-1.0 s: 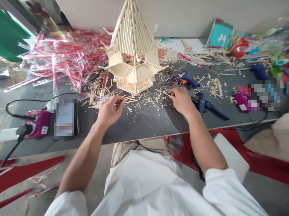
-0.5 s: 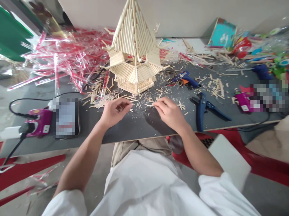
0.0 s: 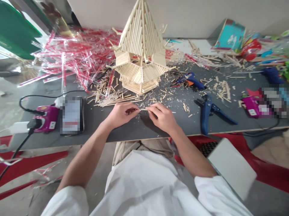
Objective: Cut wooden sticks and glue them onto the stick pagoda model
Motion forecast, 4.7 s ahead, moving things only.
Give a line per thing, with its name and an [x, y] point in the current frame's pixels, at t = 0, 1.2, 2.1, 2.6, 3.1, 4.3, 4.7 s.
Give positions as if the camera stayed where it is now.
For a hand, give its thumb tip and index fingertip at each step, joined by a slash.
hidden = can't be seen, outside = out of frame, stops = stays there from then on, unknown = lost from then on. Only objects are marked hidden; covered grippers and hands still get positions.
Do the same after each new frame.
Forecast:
blue cutting pliers: [210, 109] [210, 109] [210, 109] [210, 109] [210, 109] [215, 111] [220, 113]
long wooden stick: [149, 110] [151, 111] [151, 110] [154, 110] [156, 111] [146, 94] [150, 95]
left hand: [139, 111]/[139, 111] [141, 111]/[141, 110] [143, 111]/[142, 111] [142, 111]/[141, 110] [141, 110]/[141, 110] [127, 97]/[128, 96] [129, 98]/[129, 97]
right hand: [150, 112]/[146, 110] [147, 113]/[140, 110] [146, 111]/[140, 109] [146, 111]/[142, 108] [146, 111]/[143, 108] [215, 116]/[221, 111] [214, 120]/[210, 121]

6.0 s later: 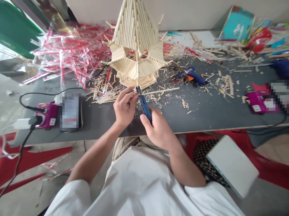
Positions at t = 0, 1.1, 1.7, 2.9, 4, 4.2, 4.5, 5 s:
blue cutting pliers: [144, 106] [142, 101] [162, 112] [209, 103] stops
long wooden stick: [158, 91] [156, 90] [150, 91] [150, 91] [157, 94] [162, 93] [168, 90] [157, 94]
short wooden stick piece: hidden hidden hidden hidden [135, 106] [135, 106] [136, 106] [146, 113]
left hand: [136, 96]/[138, 95] [135, 96]/[138, 94] [128, 102]/[129, 102] [129, 103]/[129, 102] [134, 107]/[135, 106] [134, 107]/[135, 106] [135, 107]/[136, 106] [145, 115]/[146, 114]
right hand: [143, 114]/[142, 110] [144, 109]/[145, 117] [165, 118]/[163, 127] [205, 111]/[223, 105] [160, 105]/[162, 109] [163, 105]/[165, 110] [166, 104]/[166, 109] [160, 112]/[160, 113]

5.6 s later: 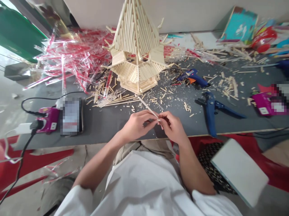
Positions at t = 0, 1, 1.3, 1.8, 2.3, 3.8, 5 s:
long wooden stick: [149, 108] [158, 104] [158, 103] [148, 110] [142, 115] [180, 113] [173, 98]
short wooden stick piece: [157, 121] hidden hidden hidden [146, 98] [150, 106] [147, 98]
left hand: [157, 122]/[159, 121] [148, 99]/[149, 99] [147, 100]/[148, 99] [145, 99]/[147, 98] [145, 99]/[146, 97] [150, 107]/[151, 107] [147, 99]/[148, 98]
right hand: [159, 119]/[159, 120] [165, 117]/[164, 118] [164, 117]/[164, 118] [160, 119]/[162, 119] [159, 119]/[154, 117] [159, 112]/[157, 112] [150, 98]/[151, 97]

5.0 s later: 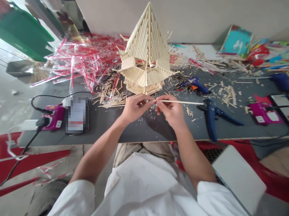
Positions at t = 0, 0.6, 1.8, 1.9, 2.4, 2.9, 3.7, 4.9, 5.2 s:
long wooden stick: [179, 103] [176, 106] [174, 102] [174, 102] [174, 102] [174, 101] [174, 101] [169, 99] [169, 92]
left hand: [154, 102]/[155, 101] [154, 104]/[153, 105] [155, 104]/[154, 105] [155, 104]/[154, 106] [156, 103]/[154, 105] [155, 103]/[153, 106] [154, 100]/[153, 104] [148, 98]/[148, 100] [144, 94]/[143, 96]
right hand: [157, 101]/[158, 100] [156, 104]/[156, 104] [157, 102]/[157, 102] [157, 102]/[157, 102] [157, 102]/[157, 103] [158, 101]/[156, 102] [158, 101]/[157, 102] [207, 119]/[222, 109] [208, 126]/[228, 113]

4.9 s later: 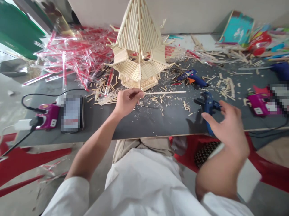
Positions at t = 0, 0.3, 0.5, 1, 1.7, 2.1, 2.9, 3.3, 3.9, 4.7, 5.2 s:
blue cutting pliers: [210, 107] [213, 110] [212, 110] [190, 110] [147, 112] [143, 107] [143, 106] [173, 114] [162, 117] stops
long wooden stick: [164, 93] [163, 86] [155, 88] [156, 90] [156, 90] [155, 92] [173, 83] stops
left hand: [142, 93]/[143, 95] [137, 89]/[137, 91] [131, 91]/[132, 94] [134, 96]/[135, 97] [134, 98]/[135, 98] [135, 99]/[137, 98] [127, 96]/[128, 96] [128, 106]/[130, 105] [128, 106]/[129, 106] stops
right hand: [204, 113]/[218, 102] [205, 120]/[225, 106] [209, 118]/[226, 107] unknown

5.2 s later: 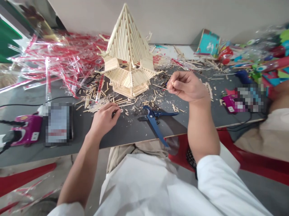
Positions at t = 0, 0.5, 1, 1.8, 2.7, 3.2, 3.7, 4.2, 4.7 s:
long wooden stick: [161, 88] [161, 88] [161, 88] [161, 88] [161, 88] [161, 88] [161, 88] [160, 87] [136, 105]
right hand: [171, 82]/[171, 83] [168, 67]/[167, 70] [163, 65]/[163, 65] [163, 67]/[158, 69] [161, 70]/[159, 71] [161, 71]/[159, 72] [162, 70]/[159, 71] [167, 90]/[165, 89] [143, 106]/[141, 107]

